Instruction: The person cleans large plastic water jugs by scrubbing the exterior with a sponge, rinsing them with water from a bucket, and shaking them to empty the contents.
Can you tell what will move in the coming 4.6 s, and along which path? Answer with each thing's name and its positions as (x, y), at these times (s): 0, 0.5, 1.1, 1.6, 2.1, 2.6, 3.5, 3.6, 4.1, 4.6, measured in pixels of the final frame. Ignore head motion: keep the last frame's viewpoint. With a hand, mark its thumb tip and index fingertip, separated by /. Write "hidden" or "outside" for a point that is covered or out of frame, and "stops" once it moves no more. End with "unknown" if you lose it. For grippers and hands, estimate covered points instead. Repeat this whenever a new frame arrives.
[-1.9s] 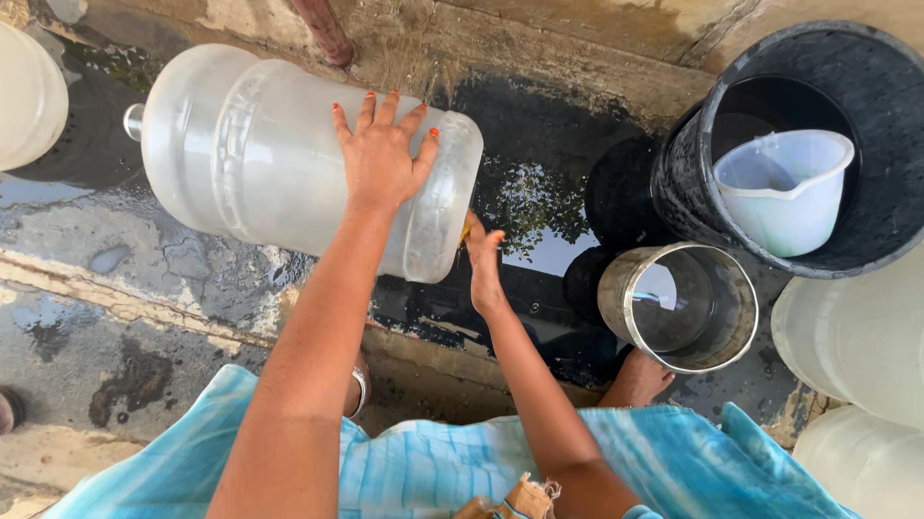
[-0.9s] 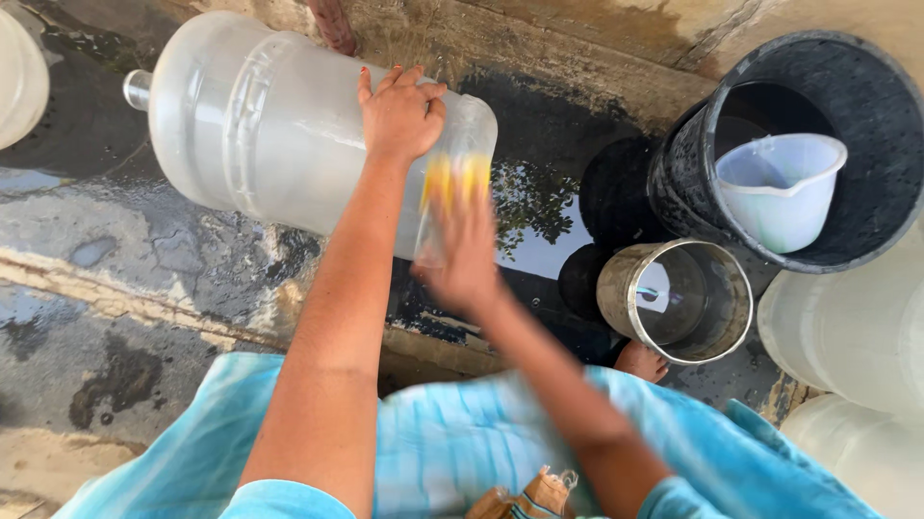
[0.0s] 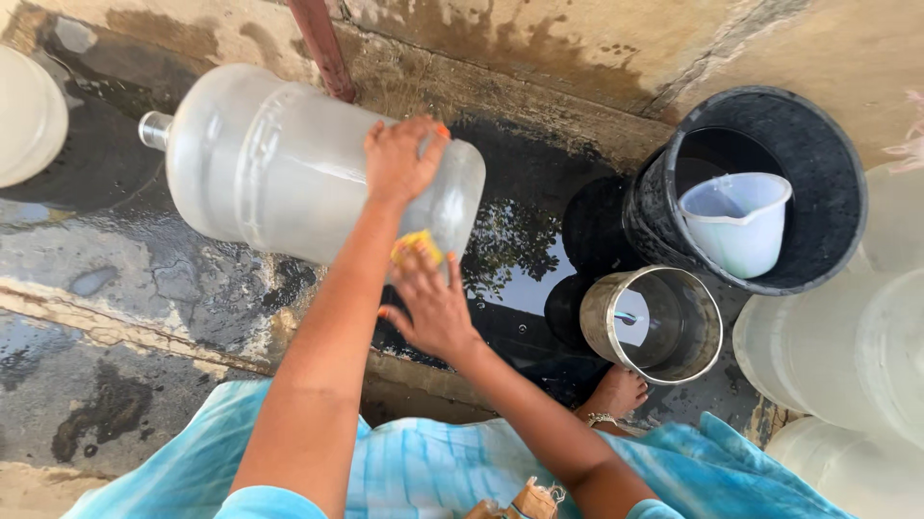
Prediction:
large clear plastic water jug with blue lettering: (321, 169) (415, 228) (432, 247) (431, 243) (435, 242) (434, 240) (446, 258) (450, 257) (449, 262) (448, 251)
yellow sponge: (416, 249) (540, 218) (535, 163) (508, 162) (429, 218) (382, 247) (594, 190) (578, 200) (544, 215) (398, 257)
left hand: (441, 135)/(438, 127) (505, 184)/(489, 154) (344, 216)/(310, 188) (324, 210)/(308, 184) (329, 209)/(311, 181) (331, 205)/(312, 177) (359, 225)/(310, 202) (364, 219)/(312, 199) (358, 211)/(316, 192) (342, 206)/(311, 189)
right hand: (380, 311)/(392, 257) (480, 270)/(525, 209) (452, 187)/(513, 143) (476, 193)/(514, 152) (399, 283)/(429, 213) (340, 322)/(359, 250) (554, 209)/(600, 186) (526, 208)/(577, 180) (499, 235)/(537, 202) (377, 328)/(383, 259)

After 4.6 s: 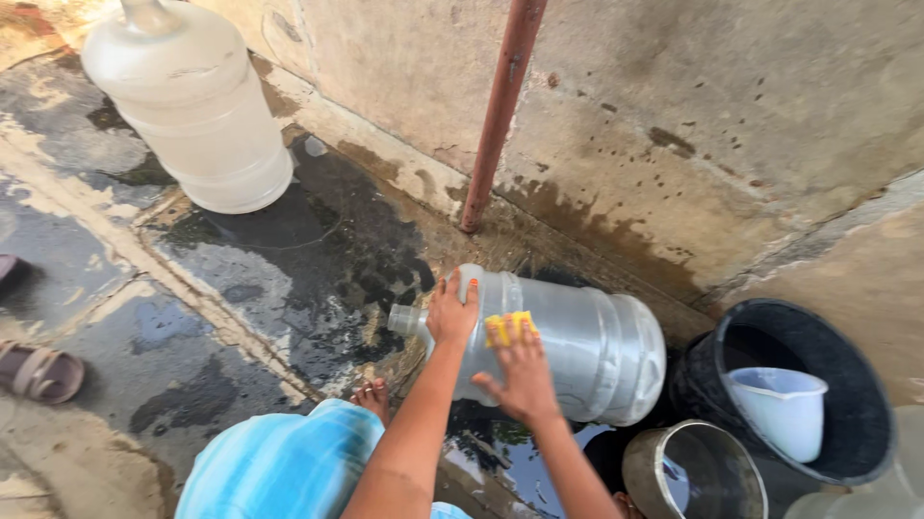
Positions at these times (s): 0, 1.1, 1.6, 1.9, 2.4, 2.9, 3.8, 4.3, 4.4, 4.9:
large clear plastic water jug with blue lettering: (537, 346) (546, 334) (547, 331) (542, 334) (546, 330) (547, 330) (541, 332) (554, 329) (548, 329) (539, 338)
yellow sponge: (510, 329) (538, 311) (515, 294) (638, 329) (541, 349) (669, 363) (648, 331) (631, 342) (681, 368) (674, 347)
left hand: (474, 286)/(454, 269) (468, 281)/(457, 294) (466, 277)/(458, 280) (465, 273)/(456, 275) (462, 270)/(457, 271) (467, 293)/(444, 270) (485, 277)/(455, 264) (484, 269)/(474, 254) (463, 289)/(457, 271) (476, 285)/(439, 275)
right hand: (475, 378)/(496, 327) (500, 355)/(526, 309) (482, 326)/(500, 291) (603, 339)/(627, 318) (500, 393)/(530, 353) (637, 354)/(662, 369) (619, 335)/(636, 333) (585, 366)/(628, 348) (628, 371)/(680, 368) (635, 341)/(680, 354)

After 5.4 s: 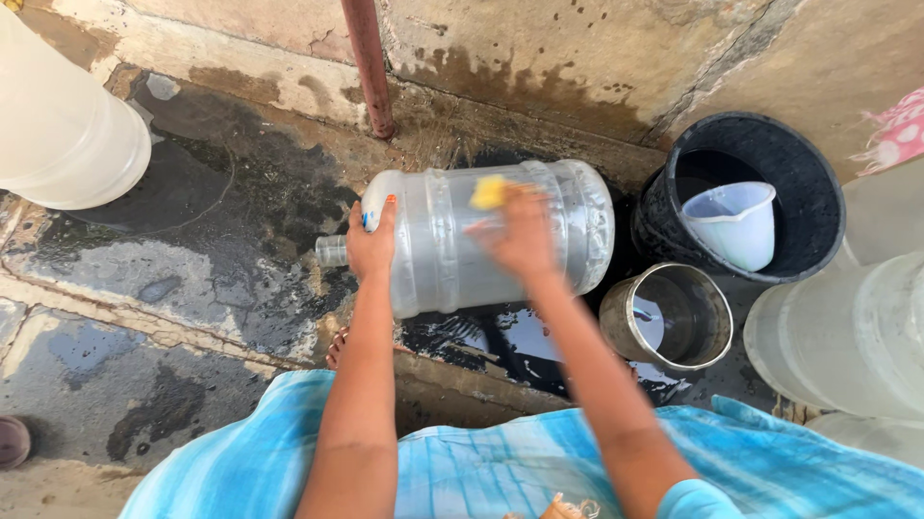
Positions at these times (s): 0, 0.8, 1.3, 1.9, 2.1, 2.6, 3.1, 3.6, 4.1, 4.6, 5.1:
large clear plastic water jug with blue lettering: (481, 238) (482, 233) (485, 252) (489, 247) (491, 248) (489, 247) (491, 257) (493, 250) stops
yellow sponge: (497, 193) (612, 229) (619, 220) (520, 196) (586, 195) (556, 233) (626, 235) (444, 237) (486, 220) (616, 213) (513, 270)
left hand: (394, 204)/(353, 204) (386, 195)/(354, 193) (409, 219)/(364, 204) (409, 207)/(372, 195) (409, 207)/(373, 195) (402, 199)/(375, 191) (397, 235)/(364, 219) (415, 219)/(368, 211) (415, 215)/(369, 209) (414, 209)/(367, 206) (414, 206)/(368, 204)
right hand: (473, 230)/(511, 189) (579, 255)/(614, 225) (612, 213)/(637, 219) (486, 228)/(511, 198) (534, 212)/(585, 182) (519, 272)/(548, 237) (604, 232)/(624, 242) (408, 298)/(431, 245) (441, 272)/(470, 224) (582, 236)/(624, 208) (492, 317)/(505, 270)

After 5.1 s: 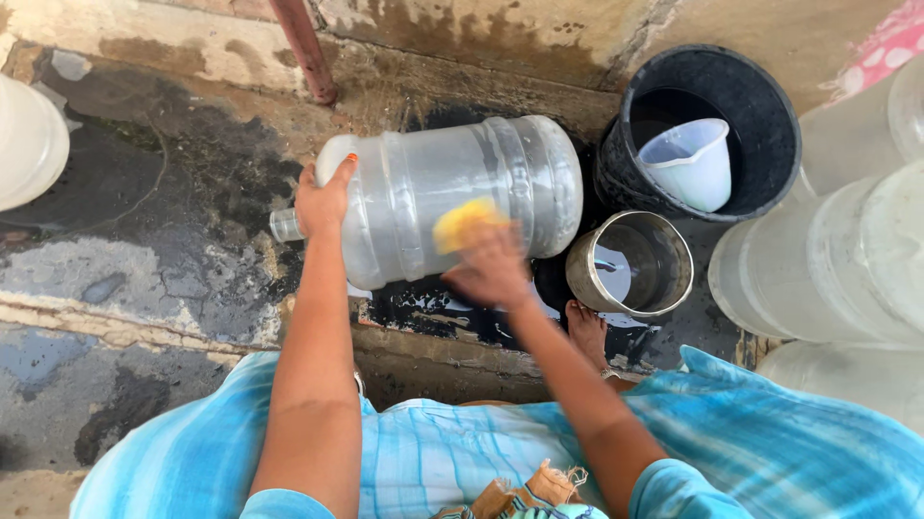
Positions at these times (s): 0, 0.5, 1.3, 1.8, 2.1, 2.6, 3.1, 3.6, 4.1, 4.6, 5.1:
large clear plastic water jug with blue lettering: (443, 200) (440, 194) (449, 180) (452, 172) (450, 170) (445, 134) (447, 123) (448, 114) (451, 118) stops
yellow sponge: (468, 225) (583, 171) (546, 136) (380, 97) (421, 148) (489, 66) (451, 105) (426, 47) (444, 86) (413, 50) (423, 55)
left hand: (356, 165)/(309, 167) (354, 189)/(307, 170) (362, 130)/(320, 134) (354, 114)/(327, 115) (355, 106)/(334, 107) (399, 82)/(377, 76) (410, 70)/(384, 60) (405, 60)/(389, 57) (401, 63)/(392, 63) (400, 67)/(389, 63) (387, 63)/(385, 57)
right hand: (451, 274)/(460, 225) (548, 173)/(588, 173) (498, 181)/(540, 139) (366, 114)/(376, 95) (410, 205)/(411, 155) (453, 121)/(477, 76) (434, 151)/(439, 115) (421, 68)/(432, 60) (428, 136)/(431, 94) (417, 69)/(415, 60) (425, 80)/(426, 70)

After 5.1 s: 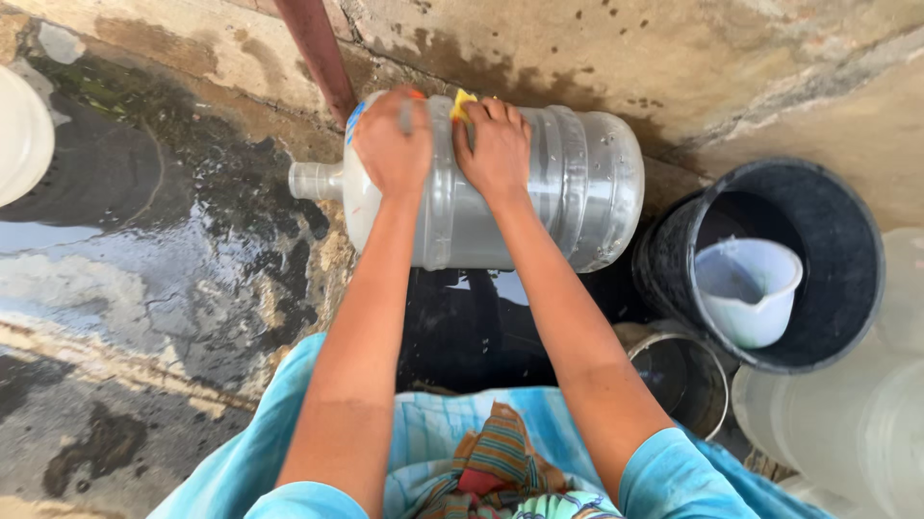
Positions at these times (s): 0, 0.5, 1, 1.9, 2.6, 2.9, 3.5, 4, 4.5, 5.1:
large clear plastic water jug with blue lettering: (485, 185) (475, 211) (464, 198) (537, 448) (475, 363) (473, 348) (510, 344) (517, 423) (533, 421) (477, 401)
yellow sponge: (463, 105) (647, 252) (619, 275) (622, 314) (462, 445) (560, 311) (559, 362) stops
left hand: (417, 103)/(415, 91) (319, 173)/(277, 175) (262, 79)/(257, 48) (557, 441)/(582, 347) (524, 343)/(514, 287) (545, 308)/(493, 274) outside outside outside unknown
right hand: (460, 125)/(463, 110) (631, 249)/(647, 242) (622, 250)/(617, 246) (576, 313)/(565, 245) (448, 422)/(445, 424) (547, 315)/(565, 301) (667, 316)/(634, 274) (750, 356)/(711, 273) (864, 398)/(832, 291) (819, 326)/(697, 260)

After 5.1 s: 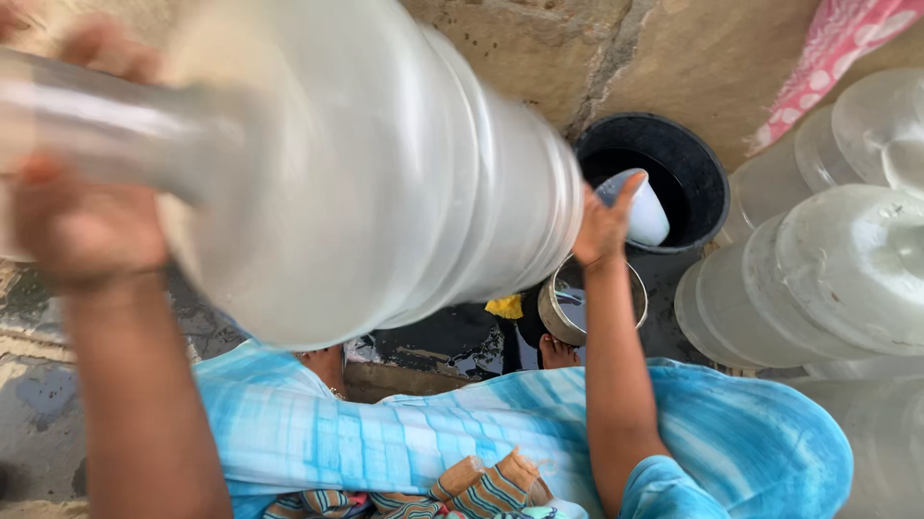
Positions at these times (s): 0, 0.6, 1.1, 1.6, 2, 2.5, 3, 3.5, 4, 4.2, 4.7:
large clear plastic water jug with blue lettering: (361, 173) (386, 214) (369, 219) (426, 196) (495, 114) (484, 238) (519, 127) (492, 241) (518, 136) (507, 125) (520, 110)
left hand: (136, 159)/(94, 90) (229, 172)/(193, 147) (178, 228)/(131, 207) (183, 111)/(199, 123) (185, 148)/(212, 132) (290, 221)/(300, 245) (125, 107)/(152, 113) (287, 191)/(297, 236) (161, 118)/(162, 124) (190, 129)/(234, 143) (195, 132)/(189, 125)
right hand: (638, 178)/(554, 172) (582, 193)/(543, 177) (637, 175)/(613, 141) (588, 160)/(593, 178) (825, 130)/(883, 37) (632, 171)/(652, 193) (834, 120)/(814, 70) (643, 156)/(674, 179) (885, 135)/(858, 71) (832, 116)/(827, 64) (850, 133)/(864, 67)

